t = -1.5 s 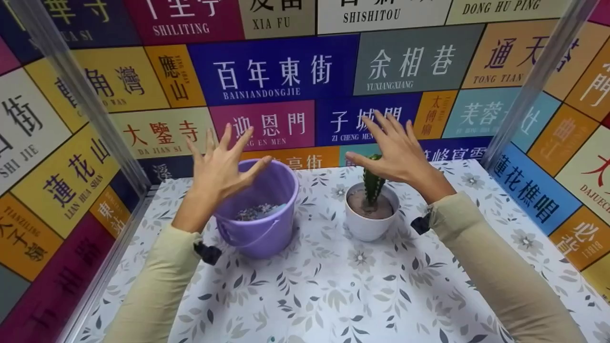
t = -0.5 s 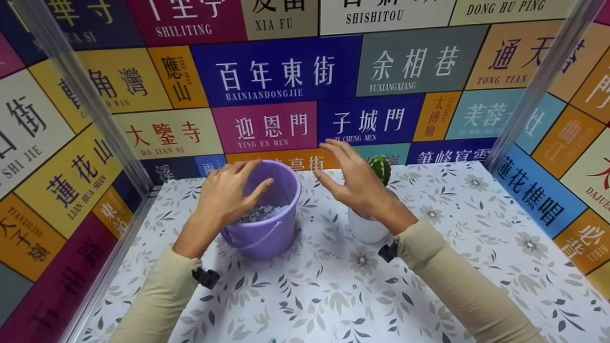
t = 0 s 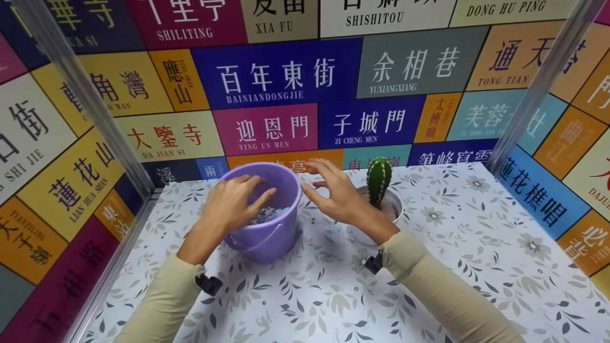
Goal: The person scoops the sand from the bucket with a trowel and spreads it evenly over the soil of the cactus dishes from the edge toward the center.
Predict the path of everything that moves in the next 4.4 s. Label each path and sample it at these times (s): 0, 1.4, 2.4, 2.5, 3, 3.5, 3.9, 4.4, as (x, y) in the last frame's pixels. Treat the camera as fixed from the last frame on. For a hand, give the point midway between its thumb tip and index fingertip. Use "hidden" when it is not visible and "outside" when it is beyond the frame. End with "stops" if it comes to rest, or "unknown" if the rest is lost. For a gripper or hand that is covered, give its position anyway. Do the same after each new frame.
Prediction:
light blue plastic trowel: hidden (280, 211) (272, 204) (266, 203) (235, 207) (240, 211) (241, 212) (248, 210)
left hand: (275, 183) (283, 213) (282, 203) (277, 202) (243, 196) stops
right hand: (308, 170) (298, 182) stops

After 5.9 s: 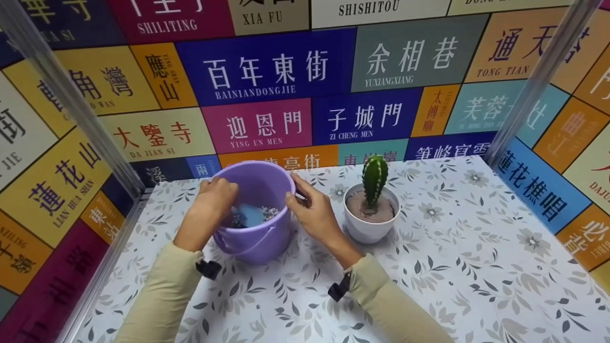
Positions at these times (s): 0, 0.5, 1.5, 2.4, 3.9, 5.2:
light blue plastic trowel: (244, 212) (246, 218) (252, 212) (251, 201) (250, 190) (263, 188)
left hand: (233, 203) (245, 214) (250, 207) (241, 199) (240, 191) (252, 190)
right hand: (295, 178) (295, 178) (294, 179) (294, 179) (305, 194) (403, 190)

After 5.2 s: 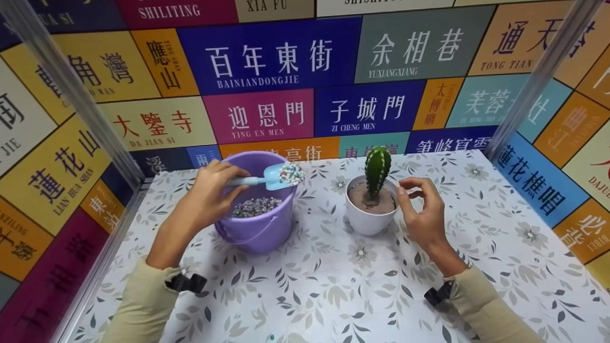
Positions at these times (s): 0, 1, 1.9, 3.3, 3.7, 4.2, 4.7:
light blue plastic trowel: (266, 178) (304, 176) (325, 179) (329, 175) (330, 172) stops
left hand: (255, 180) (296, 174) (317, 175) (316, 168) (316, 165) stops
right hand: (405, 182) (390, 189) stops

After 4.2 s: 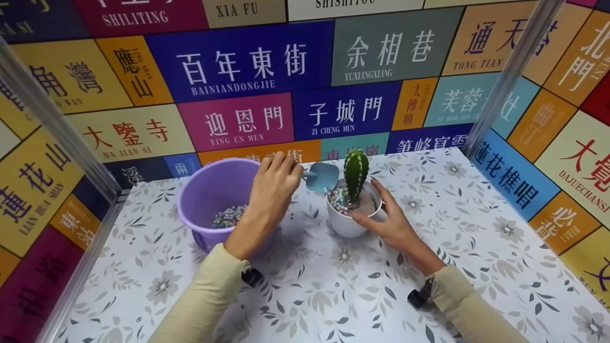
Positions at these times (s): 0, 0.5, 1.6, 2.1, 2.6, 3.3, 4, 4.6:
light blue plastic trowel: (312, 176) (310, 176) (282, 179) (264, 180) (243, 182) (226, 188) (222, 199) (219, 217)
left hand: (297, 165) (297, 168) (268, 179) (251, 182) (231, 186) (213, 192) (208, 197) (212, 198)

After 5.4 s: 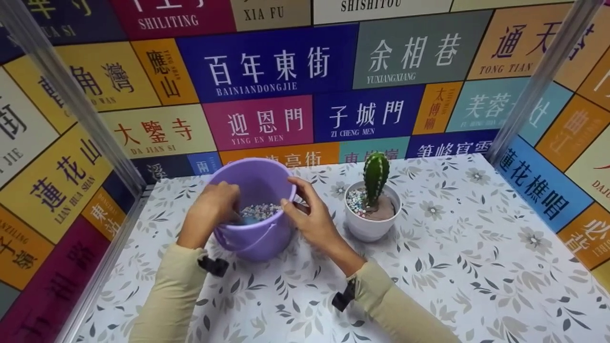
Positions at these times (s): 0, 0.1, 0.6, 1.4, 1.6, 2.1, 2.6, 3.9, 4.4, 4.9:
light blue plastic trowel: (244, 218) (243, 219) (239, 217) (250, 210) (253, 206) (254, 201) (251, 196) (246, 193) (252, 189) (264, 185)
left hand: (243, 214) (245, 216) (248, 215) (252, 203) (253, 200) (252, 197) (246, 193) (241, 193) (246, 188) (258, 186)
right hand: (292, 185) (292, 185) (292, 185) (292, 185) (292, 185) (292, 185) (293, 184) (308, 195) (336, 202) (384, 194)

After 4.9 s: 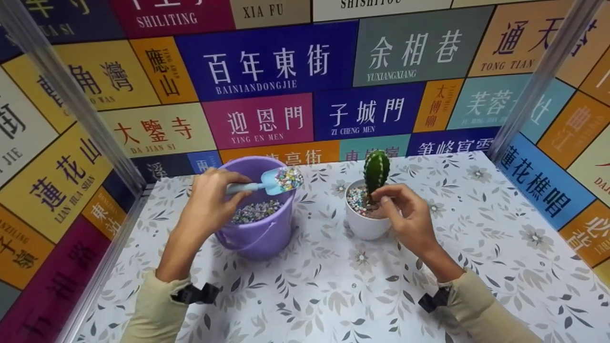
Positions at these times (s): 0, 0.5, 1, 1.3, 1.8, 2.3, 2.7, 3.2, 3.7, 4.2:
light blue plastic trowel: (264, 184) (289, 188) (310, 193) (321, 197) (327, 198) (327, 200) (326, 200) (328, 201) stops
left hand: (258, 185) (283, 188) (305, 192) (316, 193) (322, 194) stops
right hand: (384, 192) (401, 182) (392, 185) (391, 187) (391, 192) (389, 196) (387, 197) (386, 197) stops

